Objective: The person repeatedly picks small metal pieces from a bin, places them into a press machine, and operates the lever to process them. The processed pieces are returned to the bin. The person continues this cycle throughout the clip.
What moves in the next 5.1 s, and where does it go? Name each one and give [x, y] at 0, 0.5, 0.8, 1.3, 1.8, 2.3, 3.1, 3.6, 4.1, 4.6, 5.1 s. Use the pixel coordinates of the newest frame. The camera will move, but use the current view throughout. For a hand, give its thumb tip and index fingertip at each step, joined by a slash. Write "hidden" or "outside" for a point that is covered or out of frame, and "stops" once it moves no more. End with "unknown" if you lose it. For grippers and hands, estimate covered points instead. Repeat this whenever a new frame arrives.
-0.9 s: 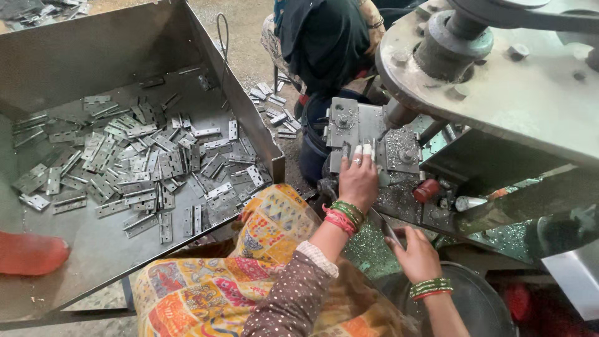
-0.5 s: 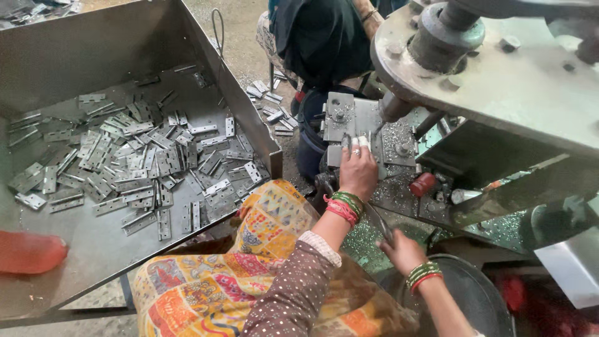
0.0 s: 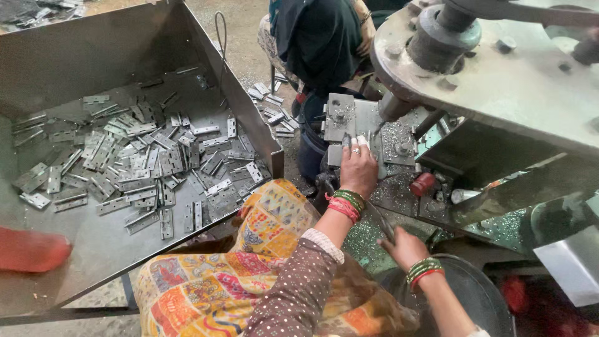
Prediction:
metal press lever: [382, 223] [381, 223] [377, 230] [376, 228] [379, 229] [388, 224] [385, 210] [383, 213] [387, 221] [388, 224] [379, 238]
small steel hinge: [373, 145] [372, 143] [368, 137] [367, 127] [368, 123] [368, 108] hidden hidden hidden hidden hidden
small steel hinge: [193, 216] [193, 216] [193, 216] [193, 216] [193, 216] [193, 216] [181, 218] [171, 216] [352, 155] [382, 154] [375, 147]
left hand: [370, 157]/[364, 144] [370, 156]/[366, 149] [372, 151]/[366, 140] [369, 147]/[366, 142] [368, 148]/[366, 143] [368, 142]/[366, 132] [189, 218]/[188, 220] [180, 205]/[177, 202] [365, 170]/[353, 138] [373, 177]/[371, 162] [370, 164]/[367, 148]
right hand: [381, 239]/[397, 238] [381, 242]/[397, 241] [376, 248]/[388, 247] [376, 246]/[389, 244] [378, 251]/[391, 249] [387, 244]/[404, 244] [388, 234]/[405, 237] [385, 237]/[402, 236] [385, 238]/[402, 241] [382, 243]/[402, 239] [376, 253]/[388, 252]

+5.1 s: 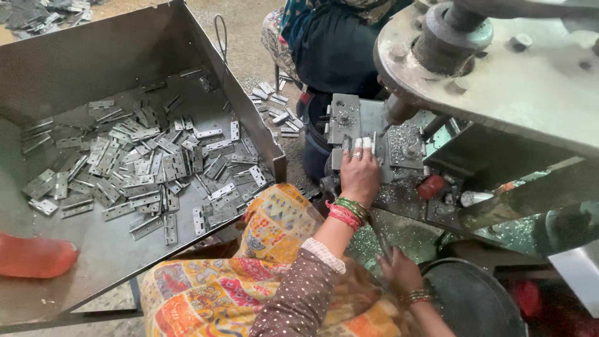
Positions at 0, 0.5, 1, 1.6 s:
small steel hinge: [375, 148] [373, 140] [372, 126] [372, 126]
left hand: [371, 165]/[368, 149] [373, 157]/[369, 147] [373, 147]/[370, 141] [371, 149]/[370, 143]

